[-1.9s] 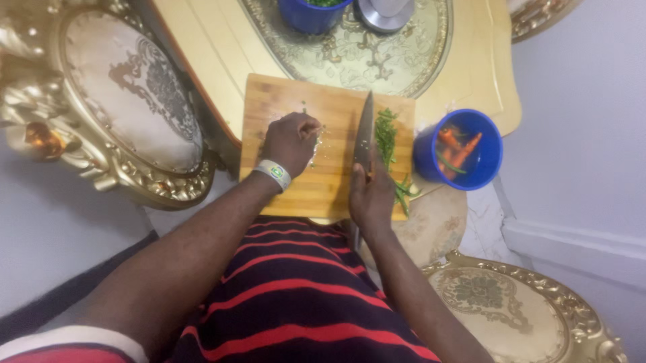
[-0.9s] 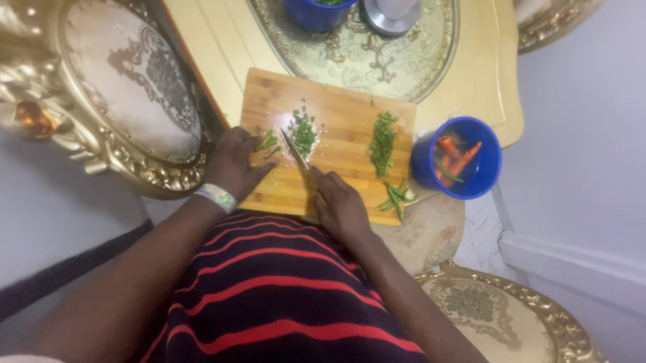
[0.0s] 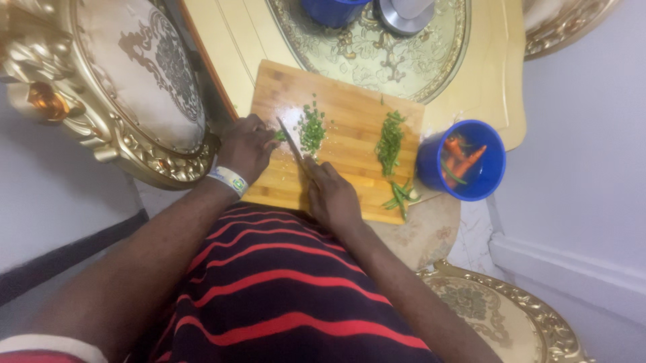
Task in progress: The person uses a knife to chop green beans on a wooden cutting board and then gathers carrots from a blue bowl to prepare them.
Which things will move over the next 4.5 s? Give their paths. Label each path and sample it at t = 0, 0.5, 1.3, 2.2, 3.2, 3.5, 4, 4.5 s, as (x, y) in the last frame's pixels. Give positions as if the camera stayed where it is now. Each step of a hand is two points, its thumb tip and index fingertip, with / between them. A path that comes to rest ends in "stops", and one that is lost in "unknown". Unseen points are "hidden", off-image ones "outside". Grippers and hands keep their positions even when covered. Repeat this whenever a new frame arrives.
kitchen knife: (297, 153) (284, 146) (281, 130) (282, 128) (281, 139) (276, 128) (287, 121) (310, 151)
bunch of short green bean pieces: (278, 135) (274, 139) (277, 140) (280, 142) (277, 143) (274, 144) (280, 143) (290, 142)
left hand: (277, 143)/(274, 137) (272, 135)/(268, 139) (275, 138)/(274, 141) (278, 143)/(274, 141) (274, 140)/(275, 140) (275, 141)/(277, 140) (275, 147)/(272, 144) (291, 146)/(285, 146)
right hand: (313, 184)/(307, 157) (299, 182)/(292, 151) (284, 164)/(284, 137) (288, 161)/(292, 135) (294, 177)/(289, 144) (283, 159)/(283, 130) (293, 147)/(291, 130) (320, 175)/(320, 149)

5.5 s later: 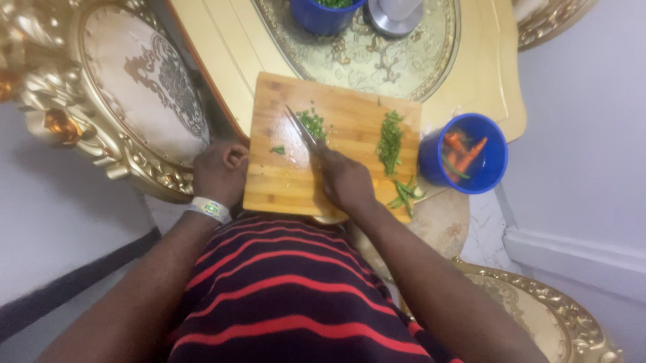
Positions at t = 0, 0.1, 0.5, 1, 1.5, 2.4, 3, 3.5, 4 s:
kitchen knife: (309, 141) (313, 145) (306, 153) (312, 152) (310, 151) (401, 187) (327, 174) (305, 169) (289, 149)
bunch of short green bean pieces: (278, 150) (278, 150) (283, 146) (279, 146) (279, 146) (279, 147) (285, 162) stops
left hand: (247, 157)/(243, 154) (248, 155)/(247, 148) (276, 140)/(282, 141) (281, 155)/(279, 153) (280, 144)/(274, 153) (376, 173)/(385, 164) (285, 173)/(286, 148) (284, 154)/(283, 153) (284, 154)/(286, 156)
right hand: (324, 170)/(320, 140) (326, 172)/(323, 145) (314, 176)/(318, 153) (319, 173)/(322, 149) (316, 172)/(319, 149) (394, 202)/(410, 182) (338, 198)/(339, 174) (315, 198)/(317, 169) (298, 174)/(297, 152)

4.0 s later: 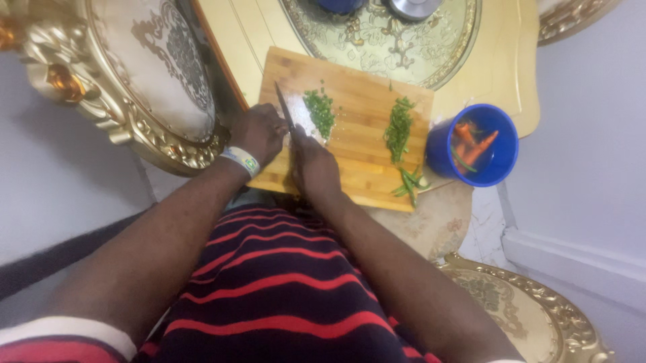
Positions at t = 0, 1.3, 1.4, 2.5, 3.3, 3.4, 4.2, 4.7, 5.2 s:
kitchen knife: (289, 121) (329, 113) (343, 117) (451, 206) (451, 199) (451, 193) (391, 157) (339, 153) (315, 145)
bunch of long green beans: (408, 185) (408, 185) (408, 185) (420, 176) (411, 178) (408, 176) (291, 149) (286, 146) (289, 135)
left hand: (284, 127)/(286, 129) (308, 99)/(304, 97) (319, 104)/(315, 102) (421, 172)/(419, 170) (412, 189)/(401, 179) (403, 184)/(396, 181) (295, 155)/(286, 151) (277, 134)/(269, 133) (284, 139)/(284, 134)
right hand: (297, 148)/(297, 124) (323, 135)/(333, 116) (336, 139)/(345, 122) (452, 227)/(453, 207) (452, 220)/(452, 203) (452, 215)/(452, 197) (396, 177)/(396, 154) (347, 173)/(345, 148) (330, 172)/(325, 147)

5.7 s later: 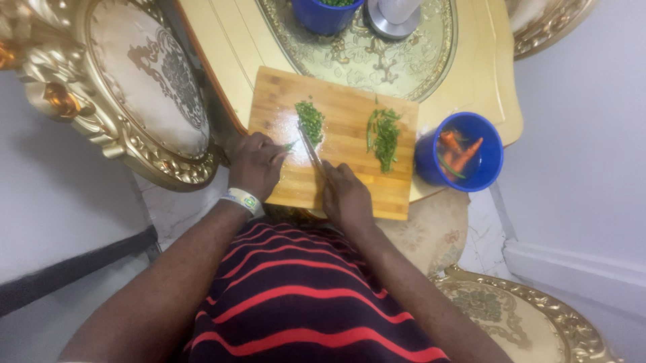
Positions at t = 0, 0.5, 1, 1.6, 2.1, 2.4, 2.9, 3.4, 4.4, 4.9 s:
kitchen knife: (315, 159) (316, 161) (310, 169) (366, 178) (369, 162) (372, 174) (366, 161) (300, 150) (290, 133) (294, 133)
bunch of long green beans: (286, 149) (286, 151) (282, 155) (350, 166) (359, 161) (361, 160) (314, 181) (289, 143) stops
left hand: (284, 155)/(284, 152) (277, 152)/(276, 146) (280, 162)/(277, 154) (344, 172)/(343, 171) (350, 165)/(356, 164) (355, 167)/(358, 164) (306, 184)/(310, 180) (288, 143)/(286, 143) stops
right hand: (329, 186)/(324, 159) (330, 187)/(325, 162) (325, 193)/(318, 170) (369, 207)/(376, 180) (369, 192)/(377, 164) (371, 207)/(377, 175) (367, 183)/(378, 157) (314, 182)/(310, 148) (293, 157)/(297, 130) (300, 154)/(301, 130)

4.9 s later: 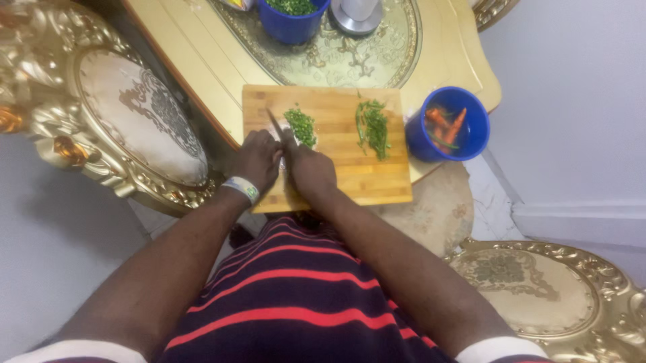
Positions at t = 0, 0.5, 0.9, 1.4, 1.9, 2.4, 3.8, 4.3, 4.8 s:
kitchen knife: (282, 137) (298, 145) (293, 150) (288, 147) (287, 146) (289, 152) (287, 151) (288, 148) (291, 144)
right hand: (291, 156)/(287, 133) (304, 169)/(305, 140) (300, 173)/(301, 144) (305, 180)/(300, 145) (298, 169)/(295, 138) (301, 179)/(296, 145) (301, 184)/(295, 146) (300, 178)/(295, 139) (306, 177)/(299, 138)

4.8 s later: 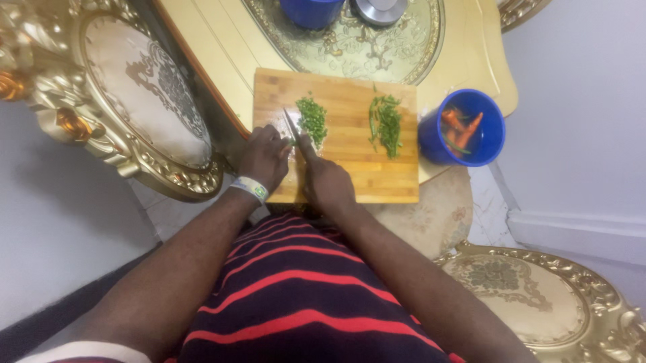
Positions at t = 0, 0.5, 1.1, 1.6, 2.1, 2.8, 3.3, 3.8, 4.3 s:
kitchen knife: (297, 137) (285, 133) (300, 143) (289, 136) (295, 133) (291, 145) (292, 134) (282, 131) (287, 127)
right hand: (310, 173)/(306, 132) (297, 164)/(294, 124) (312, 177)/(309, 137) (294, 161)/(295, 127) (303, 170)/(306, 126) (299, 173)/(301, 139) (298, 172)/(301, 130) (291, 163)/(291, 127) (291, 154)/(297, 122)

